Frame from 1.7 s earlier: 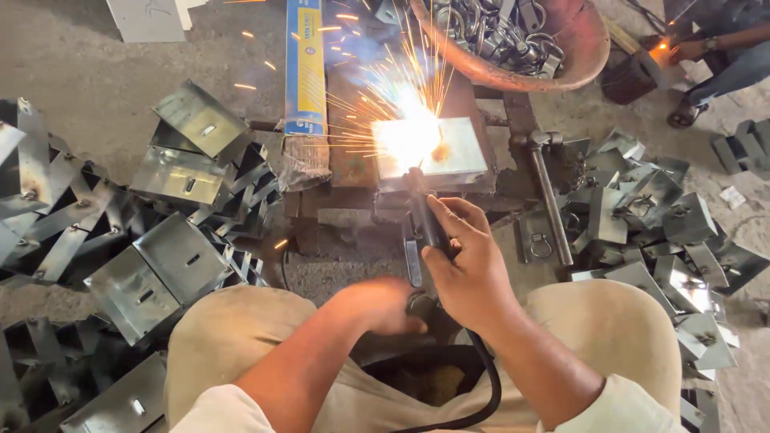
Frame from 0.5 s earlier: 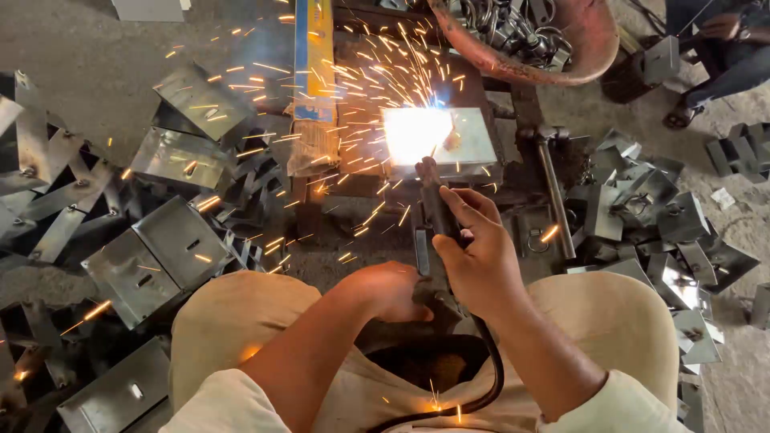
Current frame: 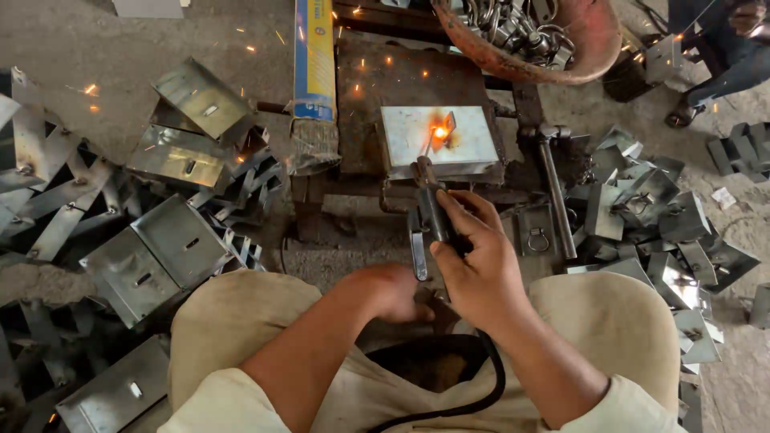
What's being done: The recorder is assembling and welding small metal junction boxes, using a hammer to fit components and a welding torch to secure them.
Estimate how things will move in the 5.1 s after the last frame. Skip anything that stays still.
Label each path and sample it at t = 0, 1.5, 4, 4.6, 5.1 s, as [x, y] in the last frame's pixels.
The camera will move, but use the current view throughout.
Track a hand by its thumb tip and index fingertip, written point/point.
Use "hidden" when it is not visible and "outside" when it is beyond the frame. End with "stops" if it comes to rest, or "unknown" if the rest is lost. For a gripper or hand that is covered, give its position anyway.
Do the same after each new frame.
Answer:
black welding electrode holder: [436, 214] [688, 313] hidden hidden hidden
slotted galvanized metal box: [180, 241] [180, 241] [166, 233] [460, 204] [467, 211]
left hand: [431, 321]/[410, 294] [399, 187]/[390, 99] [123, 215]/[135, 219] [443, 264]/[442, 256] [502, 77]/[483, 57]
right hand: [440, 246]/[443, 192] [742, 325]/[671, 289] [546, 194]/[539, 181] [512, 211]/[510, 202] [475, 232]/[470, 227]

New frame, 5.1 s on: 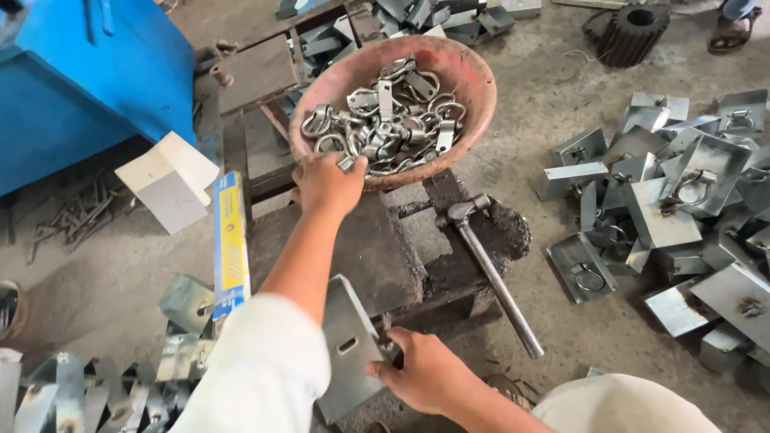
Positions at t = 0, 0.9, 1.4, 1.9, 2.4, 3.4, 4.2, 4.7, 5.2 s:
steel ball-peen hammer: [491, 267] [491, 267] [458, 280] [435, 335] outside [374, 339] [303, 360] stops
slotted galvanized metal box: [349, 349] [343, 350] [347, 359] [358, 349] [355, 347] [260, 327] [312, 295] [303, 281] [296, 281]
steel ring with hinge tab: [334, 152] [311, 313] [319, 327] [326, 319] [326, 318] hidden [294, 287] [287, 274] [280, 272]
left hand: [362, 162]/[340, 153] [291, 289]/[296, 288] [308, 300]/[310, 292] [312, 296]/[317, 290] [308, 300]/[310, 286] [234, 350]/[220, 364] [298, 284]/[290, 277] [273, 273]/[273, 265] [273, 271]/[271, 267]
right hand: [372, 366]/[384, 348] [438, 290]/[451, 275] [479, 321]/[494, 288] outside outside [492, 315]/[498, 276] [675, 302]/[689, 294] unknown

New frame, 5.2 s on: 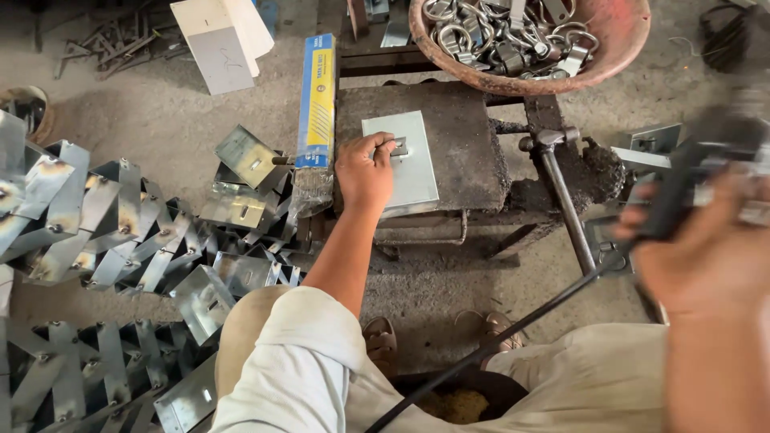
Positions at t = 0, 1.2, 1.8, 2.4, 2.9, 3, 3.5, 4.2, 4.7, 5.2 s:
black welding electrode holder: [688, 180] [499, 205] [493, 209] [485, 204] [487, 206] [487, 206] [537, 170] [577, 177] [600, 179] [538, 210]
slotted galvanized metal box: [403, 162] [403, 160] [405, 160] [405, 158] [404, 161] [404, 161] [406, 162] [399, 156] [429, 162] [463, 166]
steel ring with hinge tab: [397, 147] [401, 146] [402, 146] hidden hidden hidden [403, 149] [398, 143] [444, 137] [469, 161]
left hand: [391, 144]/[390, 139] [393, 145]/[391, 140] [394, 147]/[391, 142] [392, 146]/[391, 140] [381, 150]/[388, 142] [379, 150]/[387, 143] [389, 145]/[386, 140] [422, 199]/[355, 176] [356, 192]/[411, 189] [370, 224]/[353, 152]
right hand: [750, 183]/[697, 177] [506, 230]/[516, 204] [499, 232]/[508, 207] [499, 230]/[509, 205] [496, 232]/[504, 206] [496, 231]/[505, 204] [542, 200]/[550, 184] [607, 186]/[576, 178] [585, 210]/[607, 183] [532, 244]/[552, 208]

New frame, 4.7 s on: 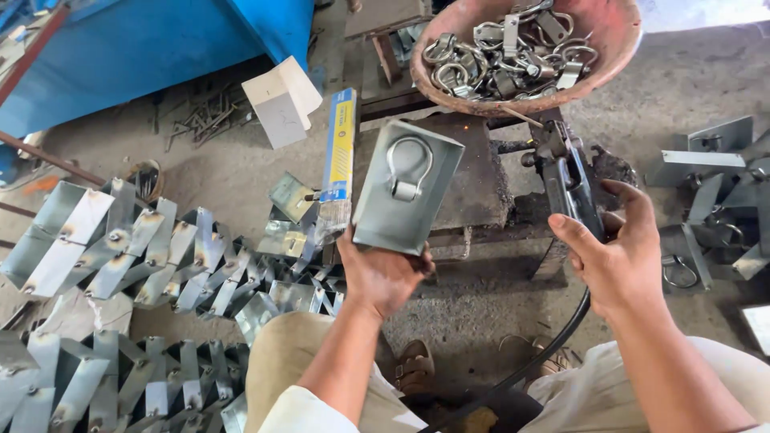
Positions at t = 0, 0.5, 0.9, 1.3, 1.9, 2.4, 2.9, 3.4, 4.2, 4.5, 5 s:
black welding electrode holder: [573, 186] [519, 222] [518, 220] [517, 221] [514, 221] [575, 182] [472, 273] [445, 265] [422, 261] stops
slotted galvanized metal box: [407, 189] [437, 191] stops
steel ring with hinge tab: [408, 167] [434, 185] [434, 185] [434, 185] [434, 185] [434, 185] [434, 185] [434, 185] hidden hidden hidden
left hand: [353, 220]/[405, 213] [383, 248]/[367, 185] [385, 238]/[379, 172] [385, 233]/[381, 171] [389, 235]/[380, 171] [427, 243]/[408, 186] [538, 406]/[552, 358] [559, 403]/[577, 361] [546, 419]/[560, 388] [551, 427]/[565, 397] [559, 426]/[572, 401]
right hand: [555, 219]/[589, 189] [512, 255]/[539, 219] [506, 256]/[533, 216] [506, 255]/[534, 212] [508, 254]/[533, 219] [574, 220]/[582, 189] [492, 318]/[496, 257] [446, 306]/[454, 250] [428, 307]/[434, 249] stops

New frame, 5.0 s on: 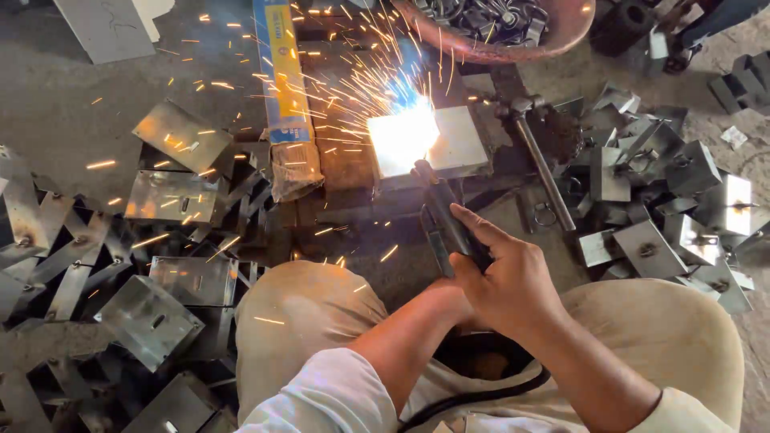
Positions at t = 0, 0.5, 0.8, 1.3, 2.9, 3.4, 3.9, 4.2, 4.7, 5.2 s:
black welding electrode holder: [448, 219] [459, 225] [459, 228] [718, 223] hidden hidden hidden hidden hidden hidden
slotted yellowish metal box: [183, 136] [183, 136] [183, 136] [183, 136] [183, 136] [183, 136] [220, 151] [370, 258] [439, 226] [476, 235]
left hand: [470, 356]/[473, 335] [507, 336]/[507, 316] [509, 336]/[508, 318] [468, 236]/[457, 194] [241, 290]/[247, 265] [248, 218]/[229, 203] [212, 160]/[211, 154] [360, 178]/[354, 155] [444, 164]/[426, 147] [487, 55]/[487, 39]
right hand: [457, 263]/[458, 206] [467, 266]/[470, 212] [471, 270]/[473, 215] [708, 256]/[687, 243] [652, 287]/[643, 298] unknown

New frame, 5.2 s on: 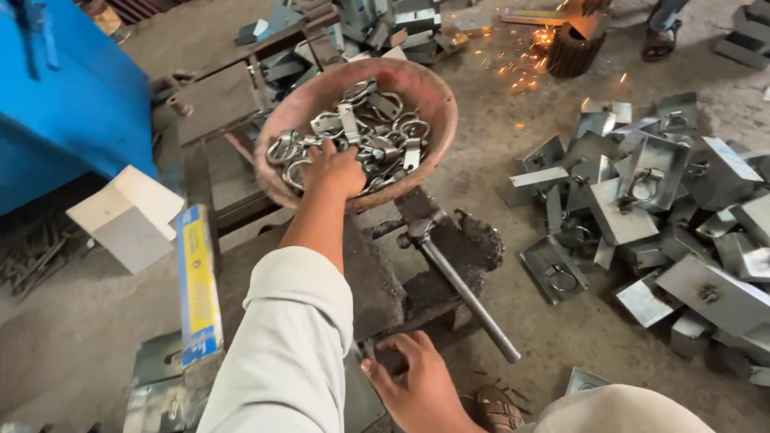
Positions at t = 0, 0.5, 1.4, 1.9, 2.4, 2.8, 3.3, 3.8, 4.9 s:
steel ball-peen hammer: [460, 286] [460, 286] [439, 276] [506, 353] outside [430, 432] [467, 403] [354, 368] [472, 298]
slotted yellowish metal box: [361, 391] [327, 383] [330, 397] [340, 382] [341, 373] [337, 366] [240, 393] [263, 347] [273, 346]
steel ring with hinge tab: hidden [333, 256] [315, 346] [324, 336] [326, 335] [322, 331] hidden hidden [264, 328]
left hand: [354, 166]/[355, 147] [313, 234]/[319, 236] [299, 320]/[302, 314] [308, 311]/[315, 306] [308, 320]/[304, 299] [308, 320]/[299, 310] [244, 349]/[212, 361] [249, 329]/[238, 340] [268, 326]/[259, 319]
right hand: [366, 362]/[385, 345] [399, 354]/[398, 339] [469, 328]/[484, 344] [612, 428]/[621, 430] outside outside outside/[502, 409] [387, 412]/[384, 378] [485, 302]/[494, 264]

